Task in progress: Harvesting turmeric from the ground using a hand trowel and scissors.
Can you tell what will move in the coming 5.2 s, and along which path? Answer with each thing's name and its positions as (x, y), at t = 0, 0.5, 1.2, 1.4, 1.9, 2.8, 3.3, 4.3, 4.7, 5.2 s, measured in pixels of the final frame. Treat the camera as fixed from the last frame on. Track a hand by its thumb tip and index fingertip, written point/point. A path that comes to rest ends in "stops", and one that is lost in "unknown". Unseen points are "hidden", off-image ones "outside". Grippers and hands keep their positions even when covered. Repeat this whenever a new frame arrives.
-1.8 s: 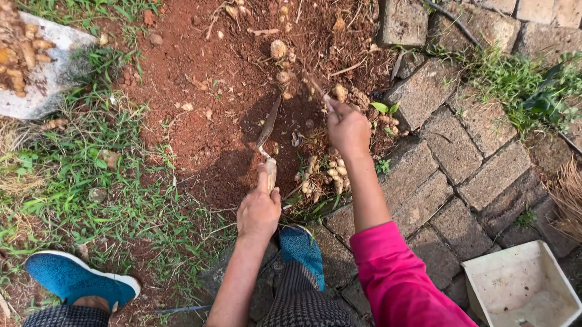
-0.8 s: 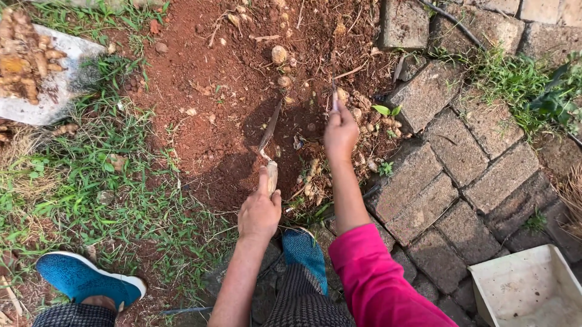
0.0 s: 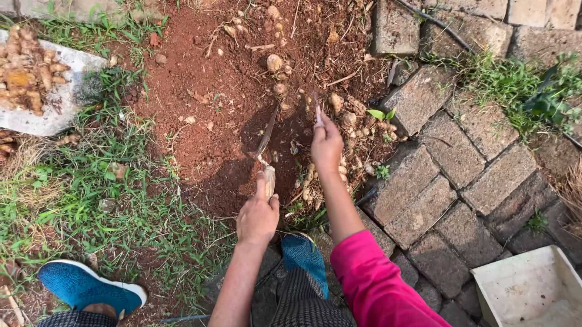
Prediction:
hand trowel with pale handle: (261, 154) (257, 150) (260, 153) (263, 159) (262, 153) (261, 158) (260, 158) (262, 165) (232, 145) (179, 148)
pink-handled scissors: (318, 114) (305, 91) (298, 95) (319, 113) (309, 92) (313, 105) (314, 80) (305, 96) (317, 117) (308, 119)
left hand: (275, 194)/(257, 171) (273, 196)/(253, 173) (273, 195)/(254, 172) (275, 197)/(257, 173) (276, 198)/(257, 174) (274, 198)/(256, 174) (276, 200)/(258, 176) (276, 202)/(259, 178) (255, 184)/(233, 166) (212, 182)/(186, 166)
right hand: (318, 127)/(319, 115) (315, 104)/(312, 98) (305, 109)/(302, 99) (319, 123)/(321, 112) (314, 103)/(312, 99) (321, 118)/(318, 111) (317, 93)/(315, 84) (312, 102)/(309, 95) (325, 127)/(324, 117) (312, 131)/(312, 122)

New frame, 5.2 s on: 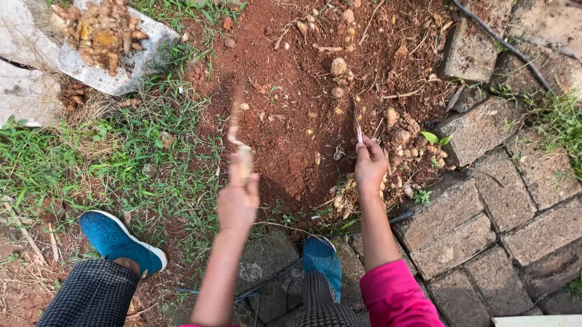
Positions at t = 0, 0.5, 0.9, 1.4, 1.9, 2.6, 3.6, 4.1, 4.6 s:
hand trowel with pale handle: (233, 135) (251, 137) (292, 171) (235, 151) (239, 134) (284, 124) (247, 128) (233, 110) (237, 73)
pink-handled scissors: (358, 133) (360, 134) (356, 133) (353, 131) (353, 139) (344, 140) stops
left hand: (254, 174)/(234, 153) (244, 185)/(249, 163) (294, 211)/(288, 190) (253, 197)/(238, 179) (261, 170)/(237, 152) (275, 190)/(278, 184) (103, 158)/(111, 153) outside (3, 151)/(11, 143)
right hand: (360, 146)/(362, 137) (359, 146)/(363, 137) (355, 145)/(358, 136) (354, 143)/(358, 135) (348, 155)/(357, 149) (276, 156)/(283, 154) (256, 161)/(270, 157) (246, 140)/(258, 130) (250, 157)/(266, 146)

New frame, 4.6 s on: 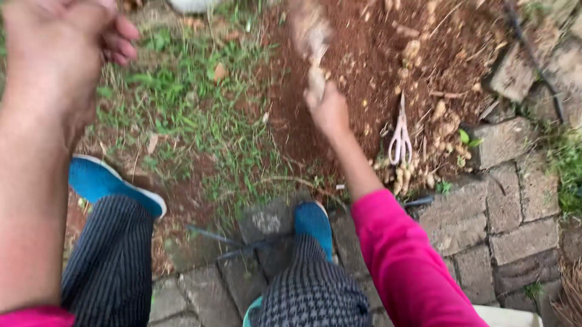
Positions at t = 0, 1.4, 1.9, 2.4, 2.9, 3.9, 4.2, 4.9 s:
hand trowel with pale handle: (316, 55) (306, 150) (301, 121) (290, 130) (295, 143) (346, 97) outside (334, 53)
left hand: (137, 47)/(147, 42) (102, 12)/(111, 8) (100, 1)/(111, 11) outside (88, 6)/(100, 8) (54, 31)/(64, 25) (47, 25)/(52, 14) (46, 26)/(51, 12)
right hand: (299, 136)/(312, 130) (320, 176)/(330, 172) (299, 153)/(311, 150) (295, 166)/(308, 156) (300, 178)/(314, 168) (349, 140)/(359, 123) (368, 35)/(381, 35) (318, 84)/(328, 82)

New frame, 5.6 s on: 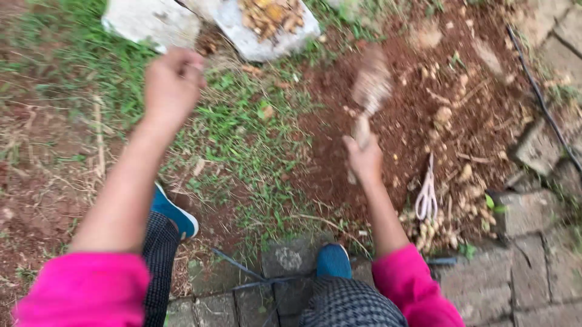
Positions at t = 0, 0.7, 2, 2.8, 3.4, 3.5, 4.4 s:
hand trowel with pale handle: (366, 109) (370, 149) (369, 147) (318, 124) (381, 109) (346, 138) (347, 122)
left hand: (197, 66)/(200, 64) (242, 76)/(249, 60) (273, 8)/(258, 12) (216, 87)/(228, 77) (209, 98)/(213, 89) (208, 95)/(212, 86) (208, 102)/(211, 94)
right hand: (340, 146)/(349, 146) (352, 174)/(361, 177) (352, 173)/(360, 177) (316, 157)/(326, 157) (361, 142)/(375, 139) (341, 172)/(350, 167) (339, 149)/(352, 144)

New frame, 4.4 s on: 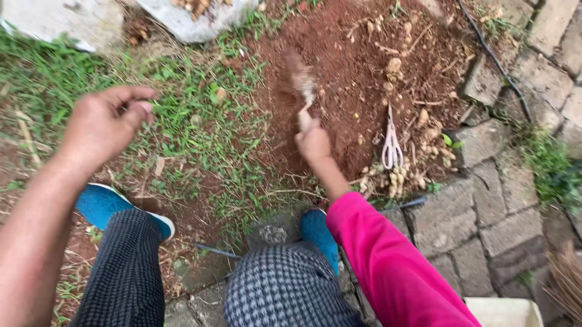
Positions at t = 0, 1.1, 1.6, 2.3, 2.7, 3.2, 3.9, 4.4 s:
hand trowel with pale handle: (306, 98) (317, 106) (320, 70) (296, 137) (316, 145) (337, 113) (287, 153) (287, 136)
left hand: (147, 108)/(149, 97) (135, 113)/(138, 102) (131, 110)/(134, 96) (136, 120)/(140, 110) (148, 122)/(151, 109) (95, 74)/(101, 59) (142, 78)/(143, 65) (136, 71)/(139, 58)
right hand: (304, 127)/(316, 120) (314, 151)/(320, 138) (300, 112)/(310, 106) (304, 174)/(315, 161) (318, 179)/(328, 166) (320, 156)/(329, 150) (287, 174)/(296, 160) (292, 172)/(301, 159)

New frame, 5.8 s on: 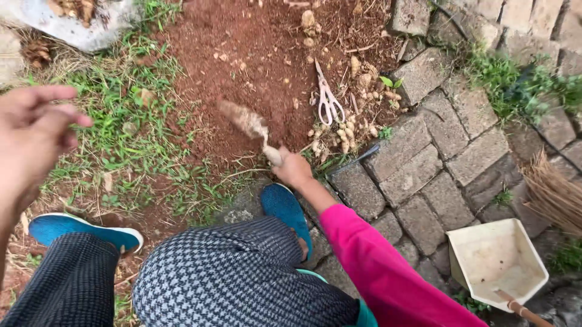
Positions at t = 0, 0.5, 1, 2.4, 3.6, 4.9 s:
hand trowel with pale handle: (262, 134) (396, 177) (383, 163) (257, 115) (257, 101) (246, 89)
pink-handled scissors: (326, 94) (326, 80) (331, 94) (209, 142) (215, 159) (219, 144)
left hand: (61, 103)/(65, 86) (326, 129)/(343, 112) (352, 128)/(343, 104) (197, 128)/(210, 144) (207, 161)/(212, 155) (211, 148)/(215, 141)
right hand: (274, 170)/(279, 156) (372, 197)/(380, 195) (361, 186)/(369, 186) (261, 145)/(275, 138) (265, 128)/(279, 122) (254, 119)/(263, 112)

